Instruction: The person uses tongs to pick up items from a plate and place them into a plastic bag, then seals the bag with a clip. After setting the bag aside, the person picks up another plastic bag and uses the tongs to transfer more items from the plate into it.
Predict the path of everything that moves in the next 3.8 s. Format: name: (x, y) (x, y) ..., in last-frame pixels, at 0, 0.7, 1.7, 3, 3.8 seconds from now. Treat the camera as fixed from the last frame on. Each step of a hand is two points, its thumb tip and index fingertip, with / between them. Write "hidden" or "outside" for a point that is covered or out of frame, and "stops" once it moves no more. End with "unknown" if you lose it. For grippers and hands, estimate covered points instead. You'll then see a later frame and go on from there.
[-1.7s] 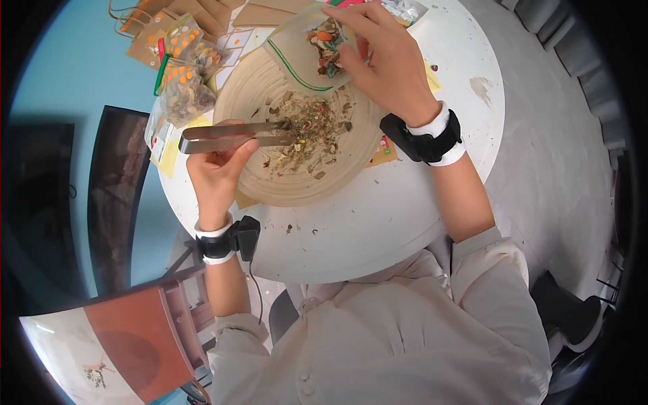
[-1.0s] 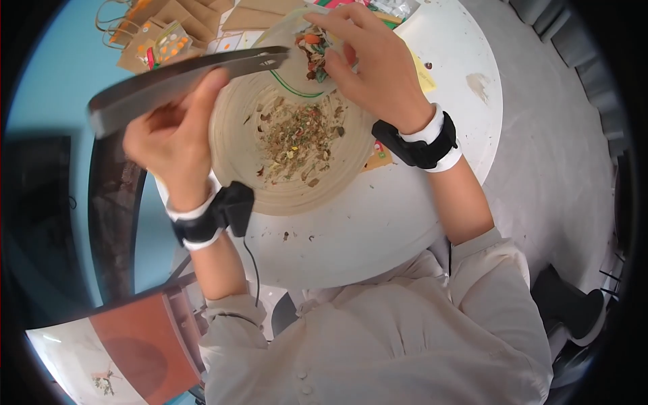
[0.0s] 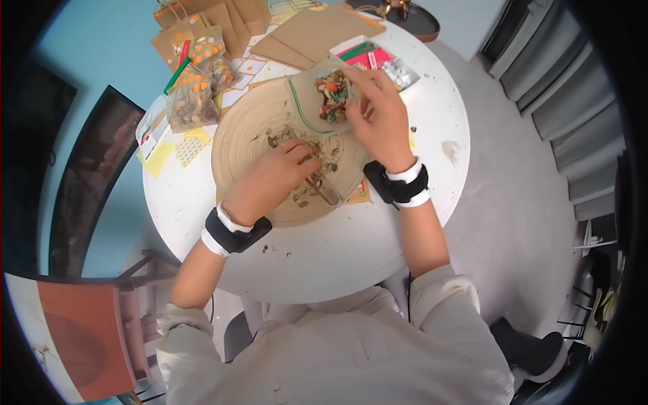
plain zip bag with green seal: (324, 98) (333, 97) (179, 89) (224, 122) (216, 137)
left hand: (292, 176)/(316, 163) (283, 90)/(298, 77) (122, 67)/(120, 60) (151, 107)/(151, 97) (171, 127)/(171, 118)
right hand: (354, 105)/(345, 75) (359, 127)/(360, 118) (321, 121)/(345, 122) (275, 107)/(288, 57) (231, 93)/(234, 87)

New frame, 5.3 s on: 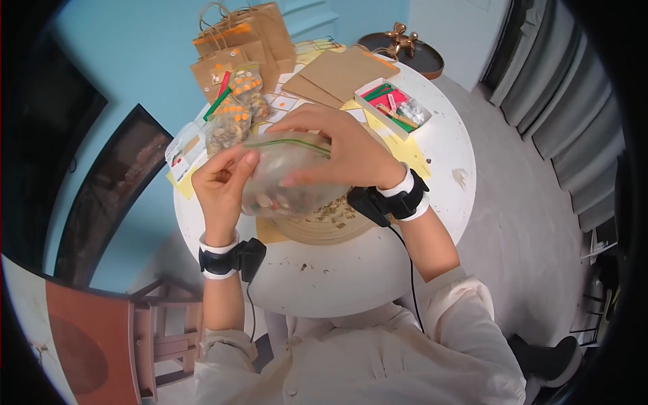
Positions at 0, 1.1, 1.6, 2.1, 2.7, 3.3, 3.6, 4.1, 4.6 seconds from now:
plain zip bag with green seal: (289, 176) (302, 178) (305, 178) (296, 173) (303, 194) (312, 209) (316, 209) (305, 196) (314, 186)
pale pink sealing clip: (392, 101) (392, 101) (369, 104) (329, 111) (281, 152) (285, 169) (291, 165) (280, 158) (238, 156)
left hand: (251, 158)/(253, 148) (254, 146)/(256, 146) (255, 154)/(258, 153) (248, 146)/(249, 121) (271, 164)/(270, 151) (293, 175)/(292, 166) (287, 169)/(290, 169) (261, 141)/(275, 144) (217, 139)/(231, 132)
right hand: (290, 163)/(278, 137) (331, 126)/(327, 127) (391, 101)/(398, 102) (348, 125)/(347, 114) (297, 158)/(291, 150) (302, 167)/(315, 167) (304, 171)/(328, 159) (296, 164)/(310, 147) (300, 161)/(302, 164)

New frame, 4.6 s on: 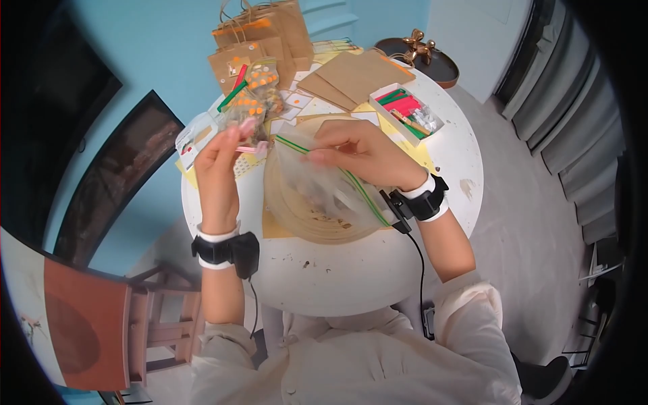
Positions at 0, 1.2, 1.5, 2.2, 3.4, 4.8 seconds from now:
plain zip bag with green seal: (326, 184) (334, 196) (334, 195) (340, 199) (333, 211) (229, 143)
pale pink sealing clip: (251, 149) (306, 156) (305, 154) (298, 152) (303, 163) (194, 125)
left hand: (232, 130)/(247, 124) (275, 120)/(281, 150) (277, 128)/(288, 149) (297, 154)/(296, 139) (297, 172)/(294, 159) (217, 159)/(204, 148)
right hand: (314, 158)/(315, 161) (303, 174)/(307, 140) (319, 161)/(322, 147) (314, 158)/(314, 153) (309, 174)/(312, 167) (374, 166)/(371, 165)

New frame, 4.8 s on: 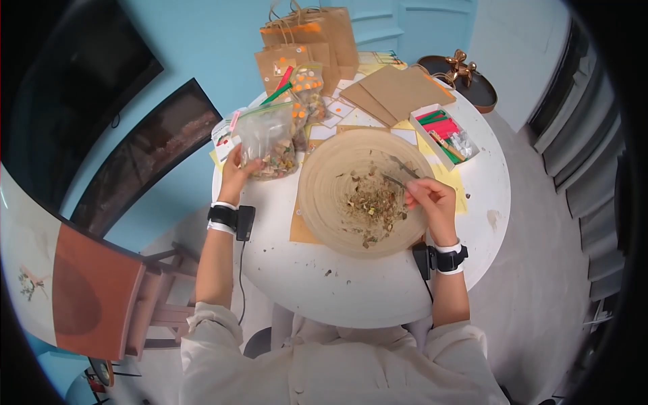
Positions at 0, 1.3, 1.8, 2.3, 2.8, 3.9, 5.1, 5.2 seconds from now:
zip bag with rows of orange dots: (308, 89) (308, 89) (316, 42) (328, 241) (351, 275) (344, 272) (331, 271) (334, 268)
red sealing clip: (286, 77) (291, 69) (285, 32) (294, 195) (334, 258) (280, 224) hidden hidden
left hand: (253, 156)/(241, 143) (284, 75)/(279, 72) (287, 35)/(284, 34) (297, 192)/(289, 175) (342, 252)/(344, 235) (267, 208)/(265, 201) (303, 245)/(302, 262) (293, 249)/(297, 263)
right hand: (410, 186)/(406, 185) (406, 202)/(410, 191) (408, 202)/(410, 196) (418, 191)/(417, 181) (355, 256)/(360, 240) (354, 237)/(352, 227) (370, 229)/(370, 230) (384, 215)/(382, 209)

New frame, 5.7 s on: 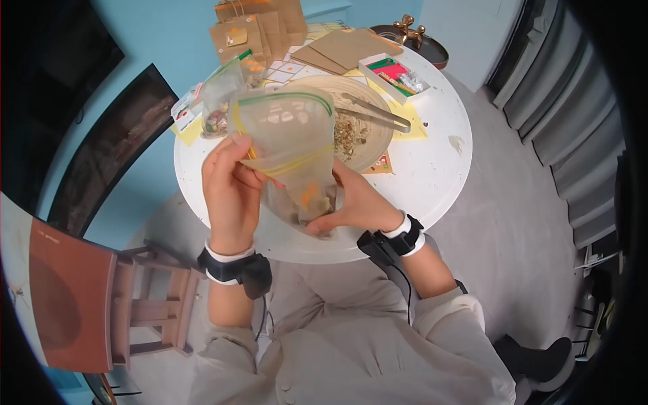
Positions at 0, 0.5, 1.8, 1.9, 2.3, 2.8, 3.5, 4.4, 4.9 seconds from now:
zip bag with rows of orange dots: (292, 162) (284, 129) (282, 134) (281, 135) (285, 126) (313, 100) (316, 83) (310, 64) (305, 67)
left hand: (239, 135)/(259, 141) (212, 124)/(219, 116) (223, 104)/(229, 100) (225, 106)/(229, 102) (250, 101)/(259, 98) (270, 121)/(269, 95) (285, 107)/(283, 95) (273, 87)/(274, 83) (265, 97)/(265, 91)
right hand: (311, 230)/(307, 157) (281, 168)/(275, 145) (286, 140)/(254, 160) (285, 171)/(283, 152) (298, 167)/(312, 106) (325, 116)/(320, 111) (328, 119)/(332, 94) (343, 60)/(338, 58) (339, 86)/(341, 80)

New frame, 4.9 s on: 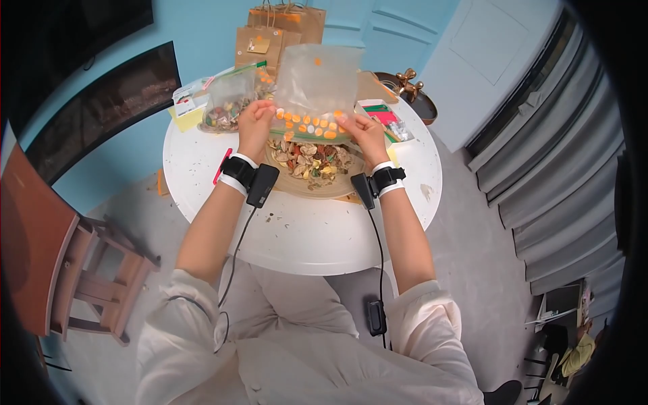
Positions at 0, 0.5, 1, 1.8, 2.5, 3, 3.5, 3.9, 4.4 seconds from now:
zip bag with rows of orange dots: (317, 93) (321, 103) (311, 99) (171, 126) (200, 161) (201, 161) (196, 166) (206, 166) (206, 166)
red sealing clip: (222, 166) hidden hidden (221, 176) (366, 97) (385, 121) (393, 131) stops
left hand: (273, 108)/(275, 103) (293, 80)/(292, 77) (274, 85)/(283, 94) (155, 142)/(158, 147) (197, 165)/(185, 137) (205, 176)/(209, 159) (205, 176)/(206, 156) (220, 155)/(200, 133) (199, 117)/(191, 109)
right hand: (340, 117)/(342, 113) (345, 84)/(341, 86) (338, 102)/(336, 112) (230, 174)/(226, 173) (361, 108)/(364, 98) (385, 130)/(389, 124) (387, 131)/(389, 121) (338, 140)/(338, 132) (349, 146)/(348, 138)

